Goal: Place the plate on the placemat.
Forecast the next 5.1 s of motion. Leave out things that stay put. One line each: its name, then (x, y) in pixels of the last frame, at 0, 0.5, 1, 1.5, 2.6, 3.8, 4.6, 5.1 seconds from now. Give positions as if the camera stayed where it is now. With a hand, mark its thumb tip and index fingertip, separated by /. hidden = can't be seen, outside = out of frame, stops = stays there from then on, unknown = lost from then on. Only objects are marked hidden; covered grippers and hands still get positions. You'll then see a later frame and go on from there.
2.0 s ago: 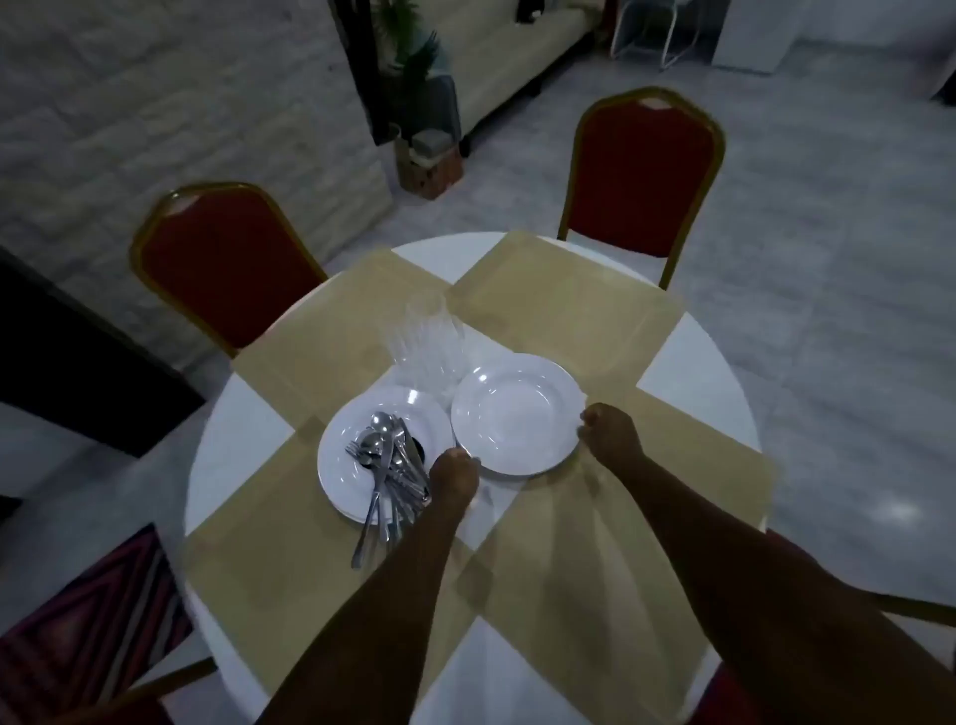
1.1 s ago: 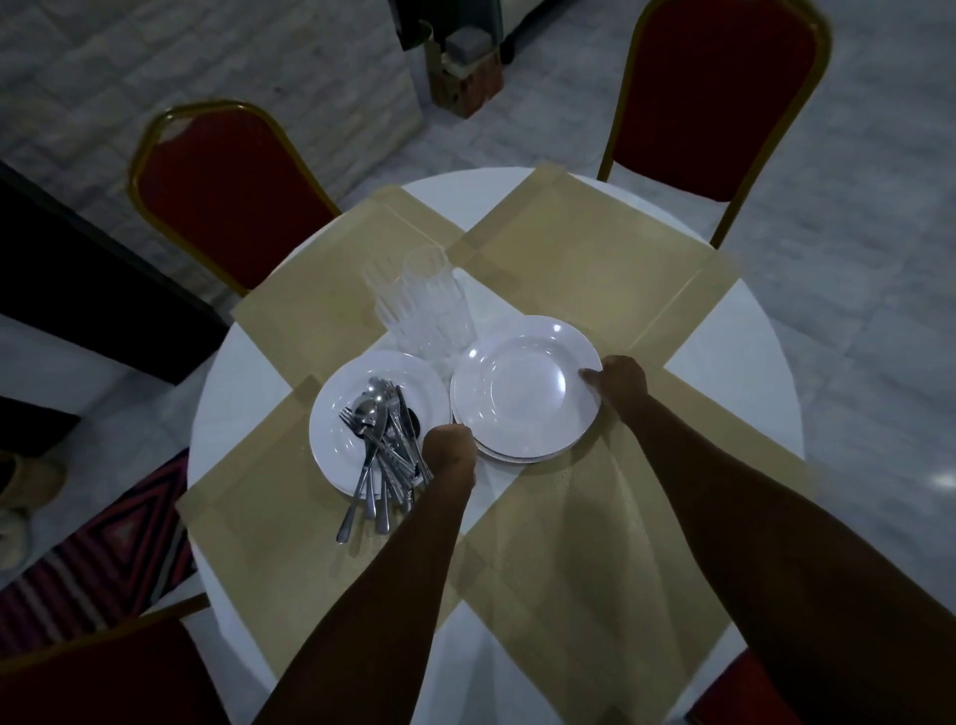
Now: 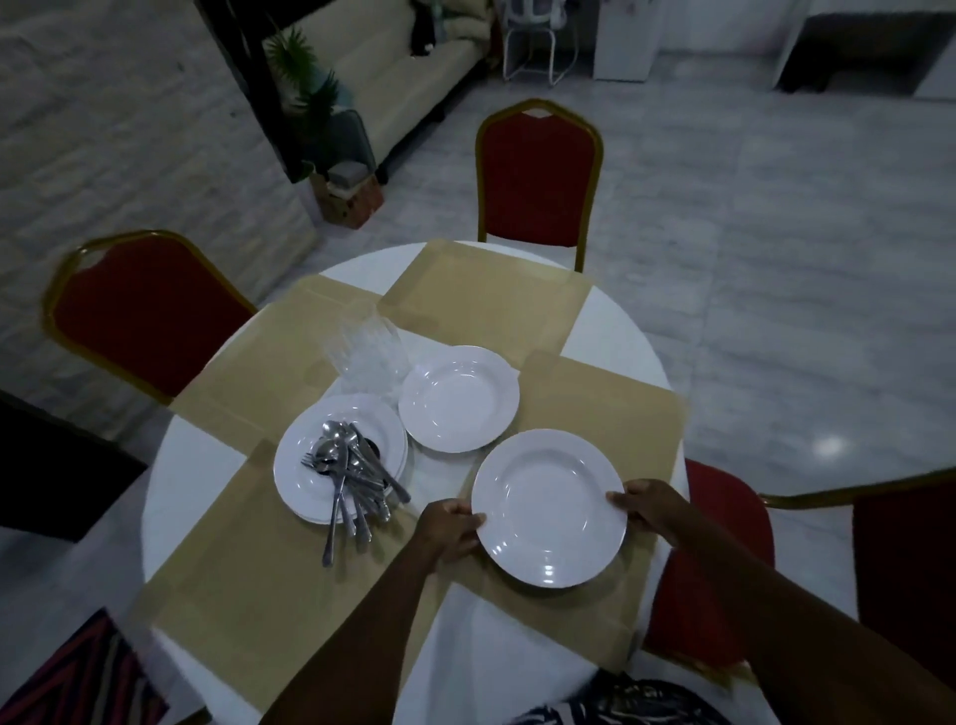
white plate: (548, 507) (559, 536) (558, 541) (566, 545) (548, 521) stops
clear drinking glass: hidden hidden hidden hidden (385, 348) (543, 339) (548, 353) (548, 353)
left hand: (487, 519)/(481, 521) (491, 540)/(487, 541) (490, 544)/(486, 543) (479, 526)/(476, 526) (378, 408)/(364, 403) (463, 412)/(451, 403) (461, 426)/(447, 417) (340, 501)/(336, 493)
right hand: (608, 499)/(619, 510) (623, 531)/(628, 541) (621, 535)/(631, 549) (621, 510)/(636, 511) (377, 361)/(392, 331) (531, 346)/(552, 323) (552, 379)/(577, 360) (484, 434)/(489, 426)

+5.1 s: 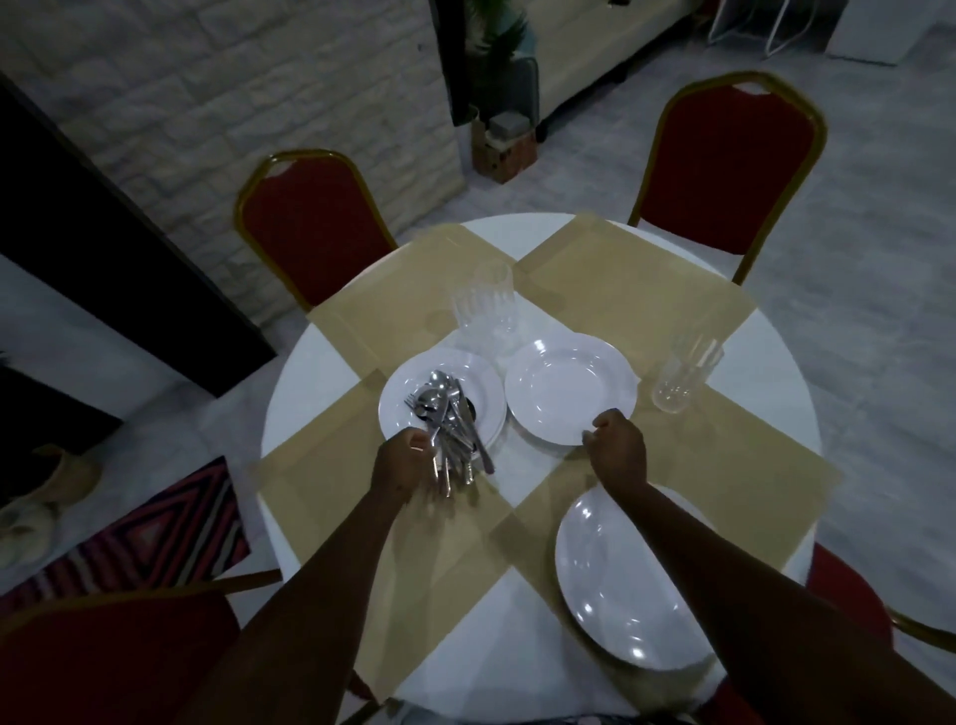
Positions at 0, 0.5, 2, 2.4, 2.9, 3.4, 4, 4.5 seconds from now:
silver table knife: (439, 419) (439, 419) (389, 433) (384, 438) (392, 421) (460, 402) (628, 438) (697, 467)
silver spoon: hidden hidden hidden hidden (465, 417) (553, 414) (758, 465) (804, 449)
silver fork: hidden hidden hidden hidden (475, 411) (577, 402) (807, 456) (859, 459)
left hand: (432, 451)/(430, 442) (416, 468)/(403, 465) (381, 463)/(388, 467) (376, 468)/(380, 469) (369, 456)/(377, 461) (449, 440)/(464, 447) (648, 470)/(653, 469) (722, 488)/(723, 484)
right hand: (588, 436)/(595, 429) (473, 453)/(471, 453) (460, 430)/(465, 402) (462, 430)/(464, 433) (490, 446)/(487, 446) (584, 445)/(577, 449) (799, 505)/(785, 508) (849, 482)/(834, 488)

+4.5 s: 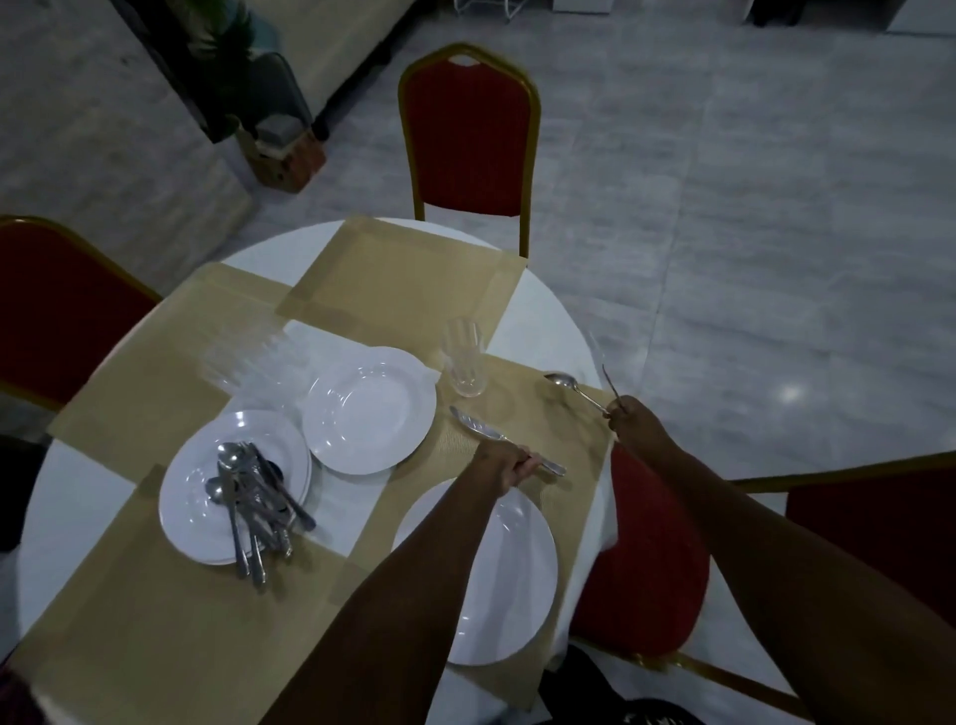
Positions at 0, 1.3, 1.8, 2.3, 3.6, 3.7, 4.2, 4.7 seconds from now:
silver table knife: (505, 441) (511, 448) (511, 448) (511, 448) (508, 446) (509, 450) (513, 469) (508, 464)
silver spoon: (578, 392) (555, 416) (549, 397) stops
silver fork: (612, 389) (571, 397) (616, 379) (599, 380) (526, 427) stops
left hand: (525, 455)/(527, 449) (515, 403)/(521, 403) (499, 389)/(504, 393) (500, 390)/(510, 398) (451, 448)/(462, 424) (451, 451)/(460, 429) (459, 462)/(465, 443) (477, 439)/(496, 407)
right hand: (614, 409)/(606, 418) (585, 426)/(582, 440) (622, 393)/(611, 410) (628, 402)/(623, 408) (551, 459)/(552, 464) (554, 468)/(551, 468) (567, 487)/(562, 482) (534, 484)/(557, 443)

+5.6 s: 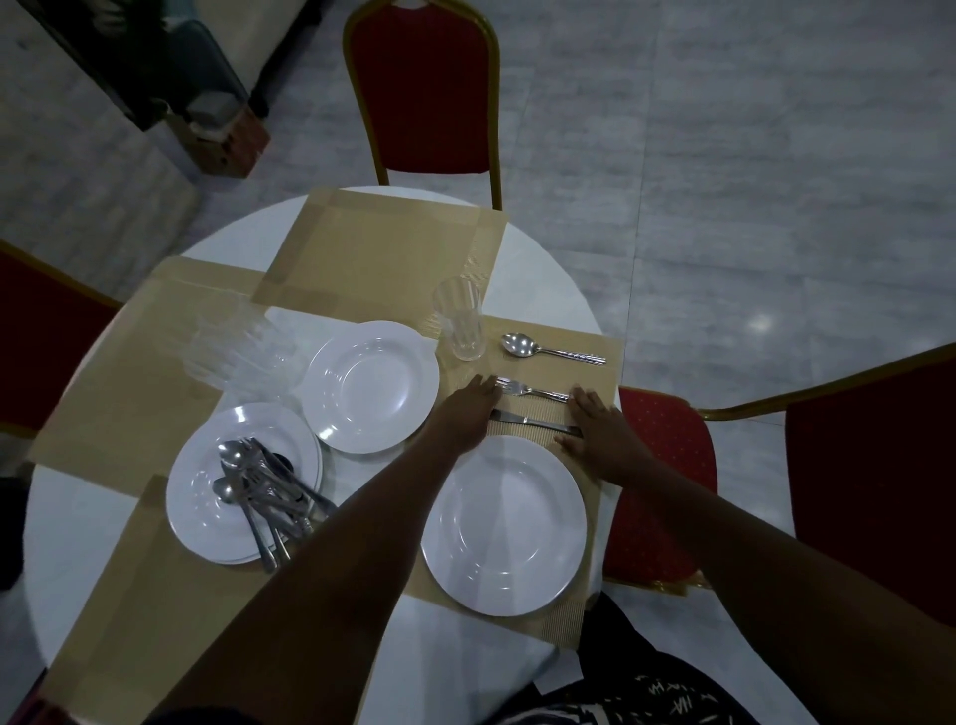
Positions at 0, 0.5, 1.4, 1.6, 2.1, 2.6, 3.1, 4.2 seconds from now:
silver spoon: (548, 351) (549, 351) (542, 362) (530, 360) stops
left hand: (480, 407)/(496, 384) (511, 382)/(519, 339) (483, 400)/(502, 358) (469, 401)/(492, 374) (470, 409)/(488, 383) (454, 429)/(454, 412) (457, 496)/(443, 474) (913, 452)/(885, 432)
right hand: (558, 436)/(570, 395) (557, 388)/(577, 352) (550, 411)/(561, 374) (552, 432)/(549, 398) (561, 433)/(557, 401) (555, 405)/(554, 393) (572, 425)/(577, 434) outside

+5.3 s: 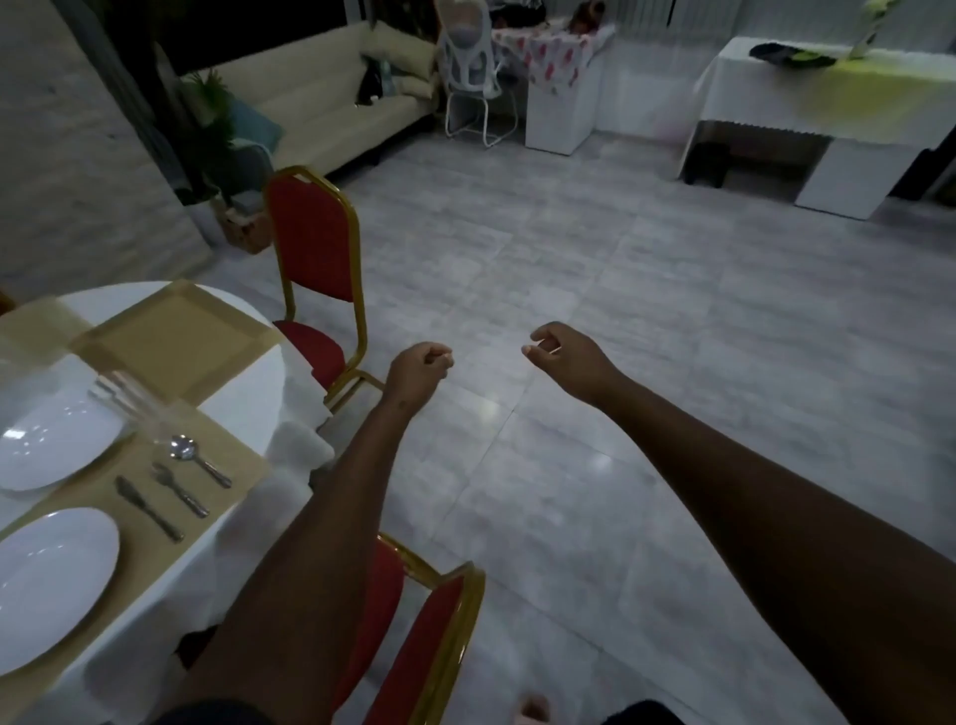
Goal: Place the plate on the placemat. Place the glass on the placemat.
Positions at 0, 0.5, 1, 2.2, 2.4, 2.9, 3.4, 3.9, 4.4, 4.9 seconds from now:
white plate: (54, 433) (54, 433) (54, 433) (54, 433) (54, 433) (54, 433) (67, 424) (70, 344) (196, 325) (203, 337)
left hand: (445, 359)/(449, 357) (452, 304)/(450, 306) (376, 316)/(378, 319) (158, 296)/(157, 298) (80, 307)/(81, 309) (4, 446)/(3, 451) (6, 479)/(11, 489) (2, 375)/(6, 383) (161, 354)/(168, 358) (180, 373)/(176, 371)
right hand: (524, 343)/(532, 337) (530, 260)/(530, 261) (432, 252)/(431, 254) (177, 278)/(178, 284) (133, 296)/(134, 301) (79, 362)/(81, 367) (98, 371)/(96, 371) (92, 302)/(104, 309) (195, 293)/(206, 291) (208, 300)/(211, 302)

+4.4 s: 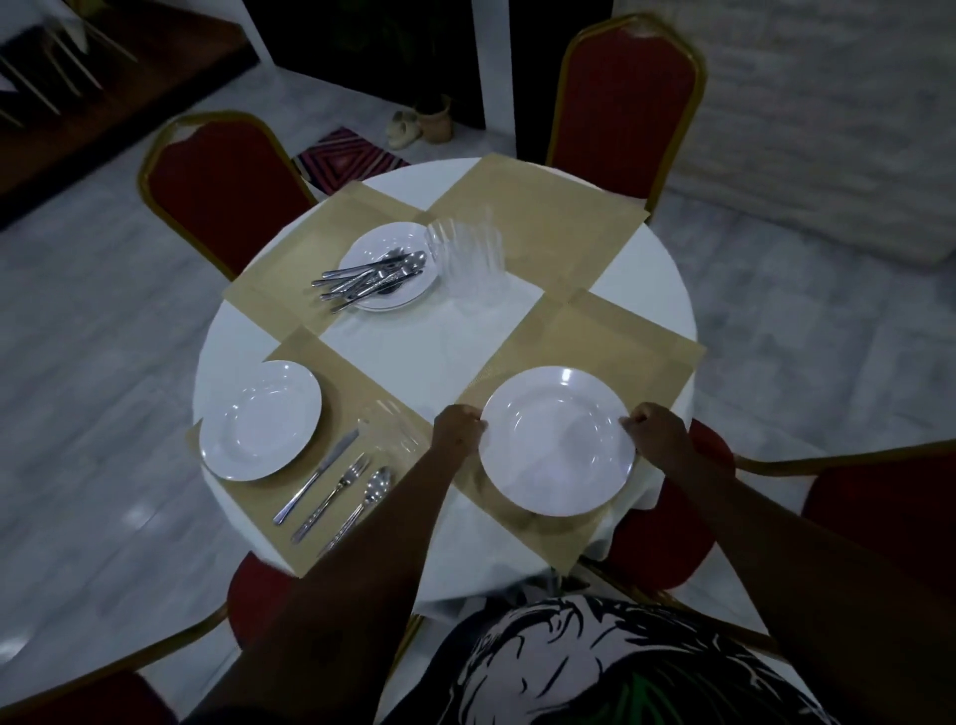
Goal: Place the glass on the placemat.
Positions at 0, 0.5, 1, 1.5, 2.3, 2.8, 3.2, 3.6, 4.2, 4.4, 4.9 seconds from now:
white plate: (557, 439) (546, 450) stops
clear drinking glass: hidden hidden hidden hidden (479, 258) (481, 259) (489, 258) (561, 257) (574, 272) stops
left hand: (481, 427)/(487, 430) (466, 453)/(481, 440) (463, 447)/(478, 435) (476, 441)/(476, 430) (454, 293)/(442, 275) (458, 286)/(451, 265) (465, 300)/(457, 280) (486, 302)/(479, 283) (502, 314)/(494, 297) (496, 314)/(489, 298) (412, 307)/(407, 297)
right hand: (622, 417)/(633, 430) (617, 436)/(619, 439) (619, 438)/(617, 442) (614, 432)/(615, 436) (496, 291)/(513, 275) (469, 273)/(504, 246) (473, 267)/(504, 245) (545, 268)/(575, 247) (556, 281)/(587, 258) (560, 289)/(590, 268) (500, 311)/(516, 306)

